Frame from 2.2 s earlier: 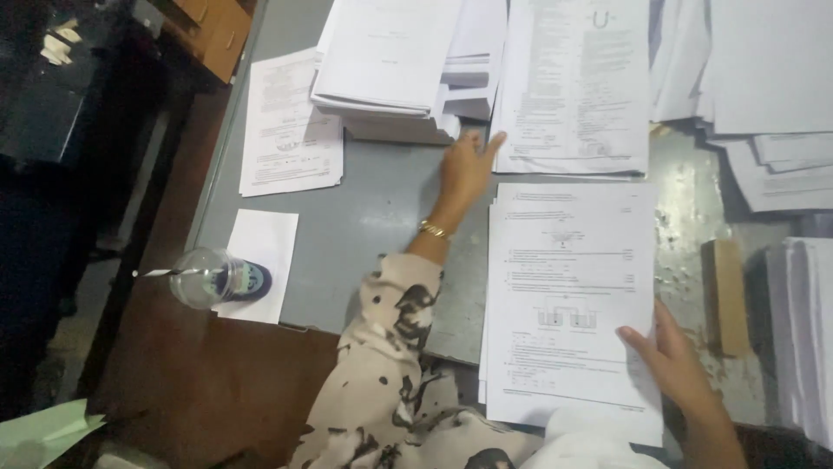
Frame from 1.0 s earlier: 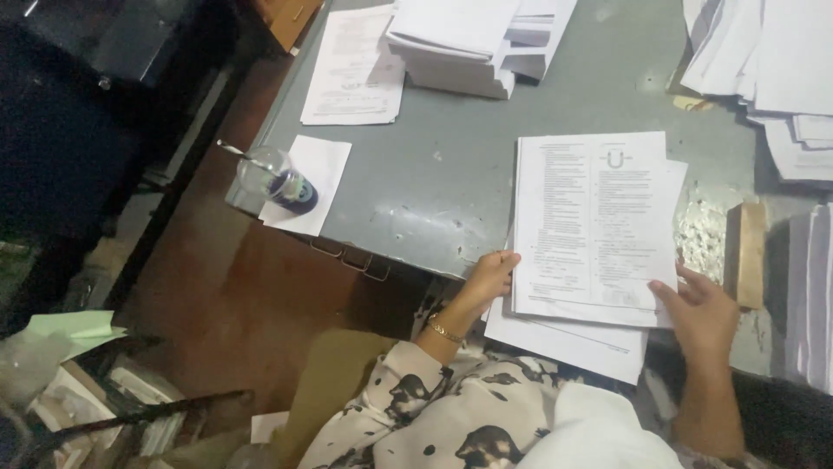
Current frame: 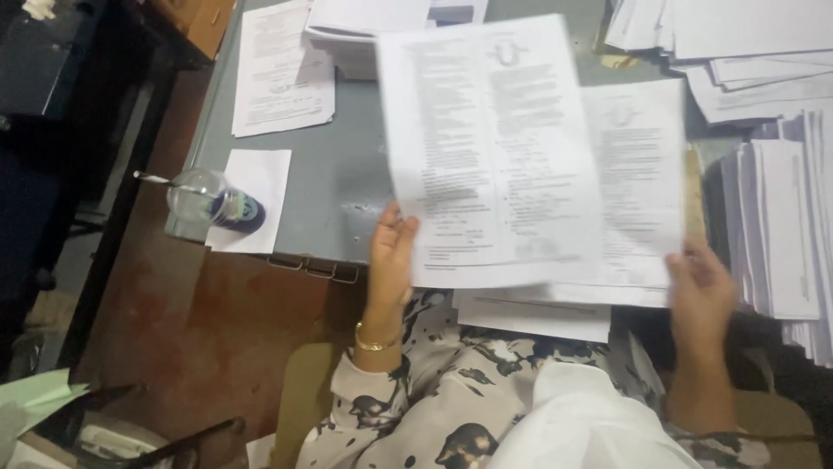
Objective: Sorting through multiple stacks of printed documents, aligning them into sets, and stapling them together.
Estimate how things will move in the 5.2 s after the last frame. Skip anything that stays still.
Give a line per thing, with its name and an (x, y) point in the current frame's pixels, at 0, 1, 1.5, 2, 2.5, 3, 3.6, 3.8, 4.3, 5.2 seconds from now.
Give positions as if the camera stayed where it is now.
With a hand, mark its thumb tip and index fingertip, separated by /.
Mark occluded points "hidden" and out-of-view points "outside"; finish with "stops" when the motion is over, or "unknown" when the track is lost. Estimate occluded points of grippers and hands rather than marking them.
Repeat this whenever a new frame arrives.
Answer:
printed paper set with U-shaped diagram: (521, 163) (506, 270) (546, 293) (588, 203) (582, 222) (563, 65) (565, 19) (578, 10) (560, 6) hidden
printed sheets with beaker diagram: (534, 315) (534, 315) (534, 315) (534, 315) (534, 315) (534, 315) (534, 315) (534, 315) (534, 315) (555, 210)
left hand: (419, 220)/(417, 199) (439, 250)/(446, 214) (440, 278)/(457, 260) (428, 195)/(438, 175) (501, 236)/(486, 203) (466, 116)/(426, 67) (528, 249)/(521, 201) (540, 256)/(530, 209) (538, 250)/(530, 210) (485, 246)/(476, 210)
right hand: (674, 259)/(685, 238) (683, 336)/(677, 302) (646, 316)/(635, 310) (663, 254)/(677, 235) (603, 263)/(626, 232) (589, 184)/(581, 216) (560, 90)/(574, 96) (566, 83)/(578, 83) (568, 77)/(593, 75) (612, 311)/(620, 294)

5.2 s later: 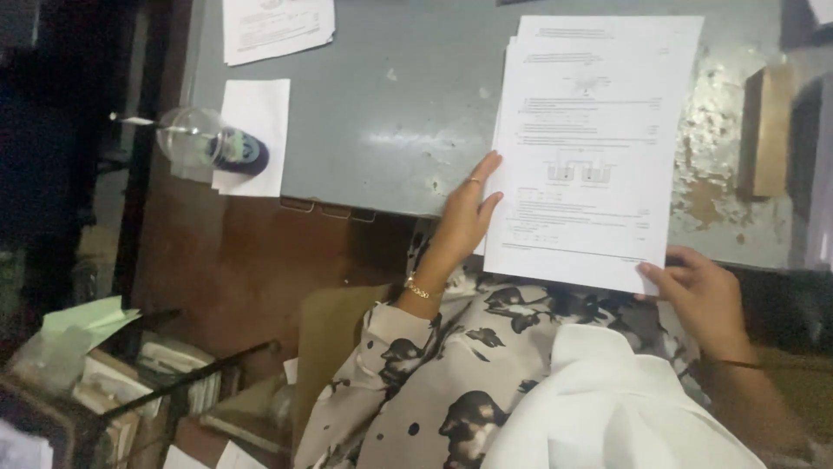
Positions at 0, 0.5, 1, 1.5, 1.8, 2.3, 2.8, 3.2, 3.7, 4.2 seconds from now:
printed sheets with beaker diagram: (588, 154) (649, 171) (640, 173) (639, 169) (645, 166) (647, 172) (727, 187) (663, 165) (691, 161) (695, 167)
left hand: (502, 194)/(494, 152) (532, 201)/(492, 155) (515, 170)/(480, 137) (511, 169)/(494, 140) (515, 170)/(496, 140) (511, 165)/(502, 130) (564, 188)/(563, 140) (593, 277)/(615, 213) (556, 242)/(601, 213) (475, 165)/(490, 160)
right hand: (643, 271)/(655, 251) (652, 270)/(670, 230) (647, 278)/(668, 232) (645, 281)/(667, 234) (653, 274)/(671, 233) (685, 254)/(703, 226) (665, 211)/(679, 184) (658, 214)/(674, 186) (697, 218)/(670, 190) (674, 222)/(659, 196)

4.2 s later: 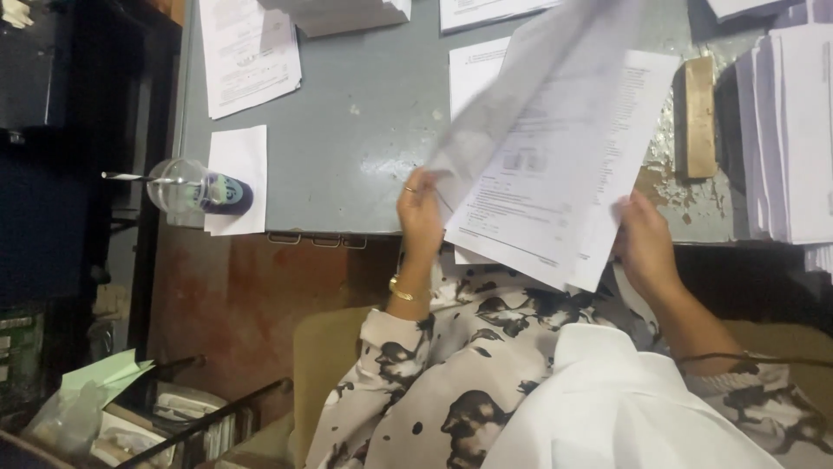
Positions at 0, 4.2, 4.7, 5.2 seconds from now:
printed sheets with beaker diagram: (540, 143) (445, 186) (438, 191) (290, 251)
large folded printed sheets: (471, 72) hidden hidden (582, 155)
left hand: (431, 177)/(446, 171) (362, 196)/(348, 195) (339, 239)/(337, 253) (236, 290)/(201, 282)

